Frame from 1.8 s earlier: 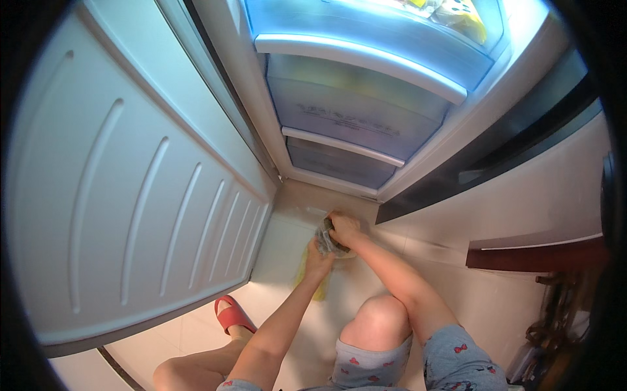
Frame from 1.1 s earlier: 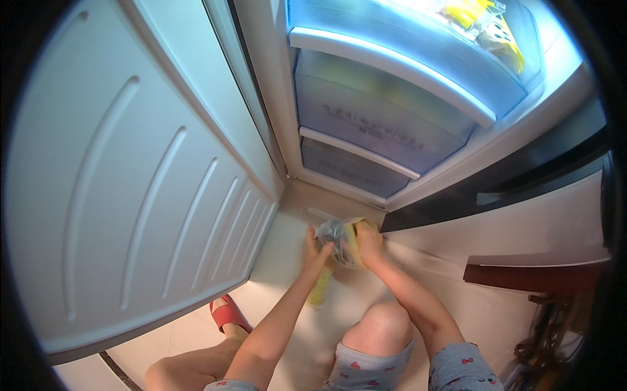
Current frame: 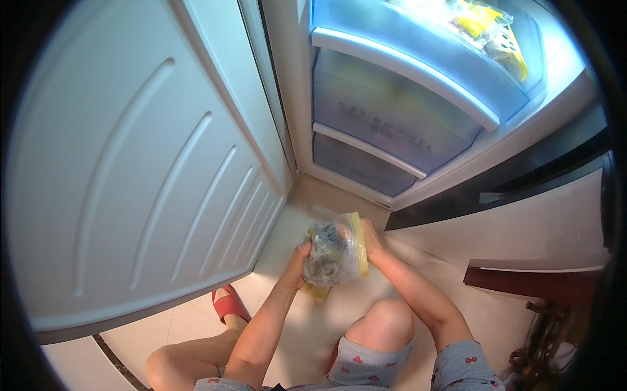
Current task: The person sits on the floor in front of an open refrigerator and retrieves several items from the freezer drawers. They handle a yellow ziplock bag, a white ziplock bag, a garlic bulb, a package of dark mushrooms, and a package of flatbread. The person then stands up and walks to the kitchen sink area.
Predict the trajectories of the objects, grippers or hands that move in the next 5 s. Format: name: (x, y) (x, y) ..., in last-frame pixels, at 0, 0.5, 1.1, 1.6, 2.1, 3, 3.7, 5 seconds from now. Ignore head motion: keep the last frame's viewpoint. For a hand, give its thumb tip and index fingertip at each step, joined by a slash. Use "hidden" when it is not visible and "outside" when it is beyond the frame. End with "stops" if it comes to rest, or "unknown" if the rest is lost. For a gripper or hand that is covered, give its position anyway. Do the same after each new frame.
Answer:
ziplock bag of leaf-wrapped dumplings: (334, 251) (311, 245) (319, 224) (374, 223) (390, 242) (471, 279) (417, 261) (326, 241)
triangular leaf-wrapped dumpling: hidden (357, 252) (355, 280) stops
left hand: (307, 243)/(320, 241) (274, 240)/(301, 233) (279, 229)/(308, 212) (298, 214)/(280, 184) (397, 219)/(390, 211) (359, 226)/(356, 211) (334, 217)/(349, 198) (141, 200)/(179, 188)
right hand: (337, 230)/(340, 226) (357, 252)/(361, 248) (360, 267)/(367, 237) (399, 215)/(409, 212) (427, 214)/(434, 204) (591, 269)/(572, 250) (518, 249)/(492, 235) (427, 205)/(431, 184)

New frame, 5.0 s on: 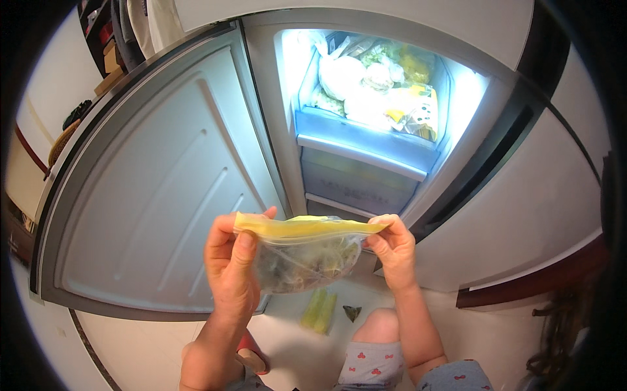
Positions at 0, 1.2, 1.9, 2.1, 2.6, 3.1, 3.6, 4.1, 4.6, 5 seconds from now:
ziplock bag of leaf-wrapped dumplings: (306, 253) (333, 288) (348, 295) (366, 288) (365, 272) (331, 248) (331, 247) (318, 245) (308, 275) (304, 278)
left hand: (246, 230)/(252, 229) (331, 272)/(326, 264) (348, 285)/(338, 271) (316, 266)/(310, 262) (314, 322)/(328, 260) (293, 280)/(290, 227) (294, 255)/(290, 211) (261, 246)/(281, 233) (258, 268)/(277, 252) (248, 271)/(282, 270)
right hand: (368, 238)/(372, 226) (343, 271)/(354, 268) (369, 281)/(381, 274) (401, 276)/(410, 271) (458, 222)/(444, 215) (364, 278)/(364, 215) (360, 290)/(355, 229) (395, 45)/(411, 41) (408, 52)/(413, 35) (414, 55)/(424, 45)

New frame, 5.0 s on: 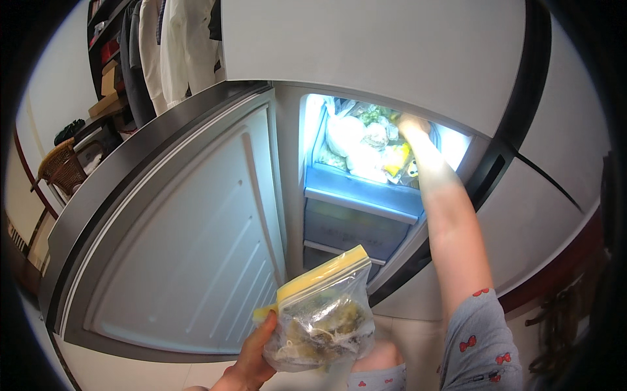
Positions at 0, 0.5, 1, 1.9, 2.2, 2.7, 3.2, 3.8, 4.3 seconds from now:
ziplock bag of leaf-wrapped dumplings: (320, 315) (330, 310) (316, 250) (409, 139) (404, 138) (405, 135) (405, 135) hidden hidden
ziplock bag of yellow food: (400, 121) (408, 126) (416, 240) (363, 326) (369, 327) (365, 315) (416, 236) (405, 130) (397, 129)
left hand: (270, 311)/(296, 309) (276, 307)/(305, 304) (266, 264)/(296, 250) (407, 119)/(393, 124) (404, 138)/(387, 122) (398, 141)/(395, 124) (325, 145)/(331, 134) (348, 255)/(354, 243) (361, 175)/(363, 160)
right hand: (402, 110)/(410, 100) (413, 130)/(419, 124) (446, 272)/(435, 255) (395, 342)/(378, 342) (401, 345)/(384, 351) (395, 341)/(377, 340) (439, 273)/(425, 260) (428, 132)/(415, 123) (428, 117)/(409, 115)

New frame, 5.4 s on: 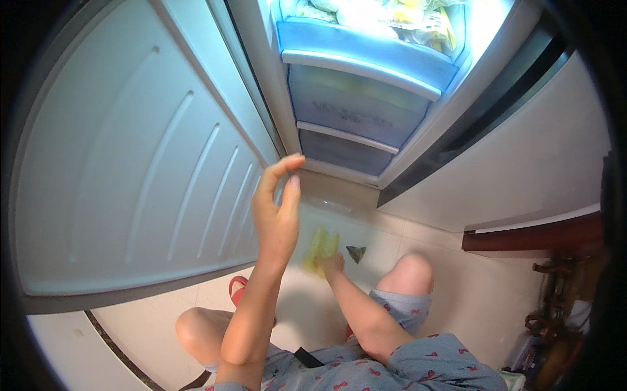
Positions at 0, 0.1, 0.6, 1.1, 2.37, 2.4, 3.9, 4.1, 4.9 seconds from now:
bag of corn cobs: (321, 250) (323, 246) (311, 237) (376, 15) outside stops
large translucent freezer drawer: (357, 101) (357, 101) (357, 101) (357, 101) (357, 101) (357, 101) (343, 170) (342, 169) (347, 172)
white plastic bag of reddish food: hidden hidden hidden hidden hidden hidden (364, 111) (360, 113) (341, 97)
left hand: (292, 183)/(298, 162) (297, 199)/(305, 179) (300, 219)/(311, 203) (282, 219)/(292, 198) (281, 216)/(294, 200) (280, 215)/(291, 199) (344, 142)/(349, 86) (348, 156)/(350, 88) (327, 136)/(330, 75)
right hand: (312, 258)/(339, 252) (317, 264)/(337, 261) (307, 246)/(309, 247) (441, 59)/(417, 54) (355, 23)/(353, 21) (349, 56)/(346, 45) (359, 208)/(348, 196) (358, 207)/(345, 196) (356, 210)/(341, 198)

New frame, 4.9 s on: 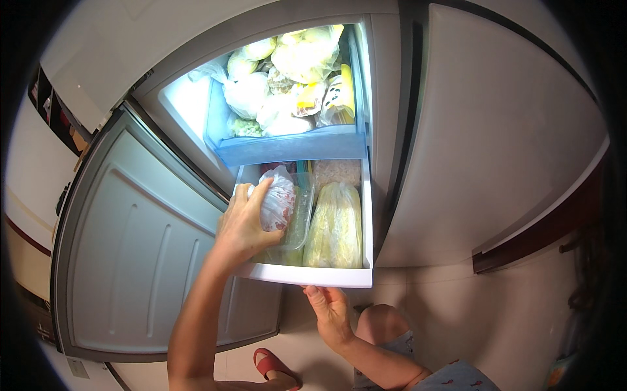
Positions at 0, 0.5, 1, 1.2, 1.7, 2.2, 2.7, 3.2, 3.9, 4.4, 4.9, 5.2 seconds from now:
large translucent freezer drawer: (304, 256) (305, 257) (296, 232) (297, 199) (306, 187) stops
white plastic bag of reddish food: (275, 200) (281, 209) (258, 199) (258, 199) hidden hidden hidden hidden hidden hidden hidden hidden
small translucent freezer drawer: (283, 238) (283, 238) (283, 238) (283, 238) (283, 238) (318, 232) (316, 262) stops
small plastic bag with blue print: hidden hidden hidden hidden hidden hidden (314, 243) (314, 243) (313, 231) (326, 224) stops
clear package of dark food with white label: hidden hidden hidden hidden hidden hidden (293, 264) (293, 264) (293, 264) (293, 264) (304, 261) (308, 259)
left hand: (277, 232)/(267, 180) (284, 243)/(280, 198) (250, 253)/(242, 218) (259, 311)/(256, 284) (262, 325)/(259, 301) (267, 337)/(266, 317) (295, 340)/(297, 319) (301, 337)/(301, 311) (312, 344)/(315, 320) (312, 347)/(316, 326) (312, 347)/(317, 326) (297, 353)/(302, 333)
right hand: (309, 289)/(301, 279) (313, 287)/(304, 279) (321, 243)/(314, 235) (325, 192)/(317, 193) (314, 193)/(311, 188) (332, 226)/(336, 222) (329, 280)/(331, 274) (307, 299)/(311, 284) (334, 237)/(326, 222) (350, 230)/(348, 218) (305, 262)/(299, 253) (320, 248)/(318, 243)

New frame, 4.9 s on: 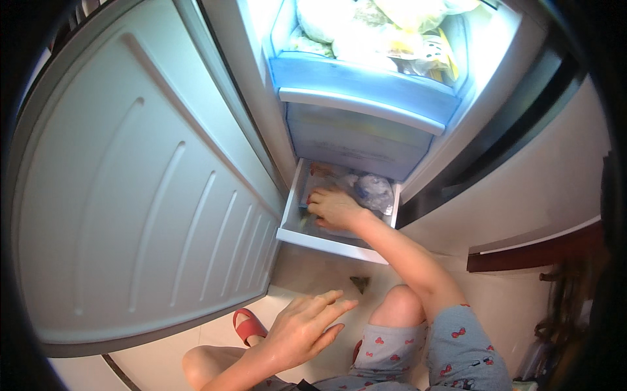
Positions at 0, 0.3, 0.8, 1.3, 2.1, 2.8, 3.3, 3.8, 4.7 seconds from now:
small translucent freezer drawer: (338, 227) (338, 227) (338, 227) (338, 227) (337, 232) (339, 193) (334, 184) stops
freezer door with dark top edge: (529, 181) (529, 181) (529, 181) (529, 181) (529, 181) (539, 163) (536, 266) (555, 278) (555, 278)
left hand: (339, 327)/(351, 302) (318, 332)/(329, 309) (321, 334)/(330, 309) (321, 265)/(327, 269) (340, 248)/(350, 265) (353, 195)/(360, 205) (357, 174)/(359, 178) (355, 172)/(358, 174) (448, 159)/(478, 120)
right hand: (319, 221)/(314, 210) (343, 209)/(341, 203) (356, 206)/(350, 201) (375, 225)/(371, 216) (373, 229)/(374, 210) (424, 214)/(423, 205) (421, 308)/(427, 295) (422, 358)/(436, 344) (517, 78)/(532, 81)

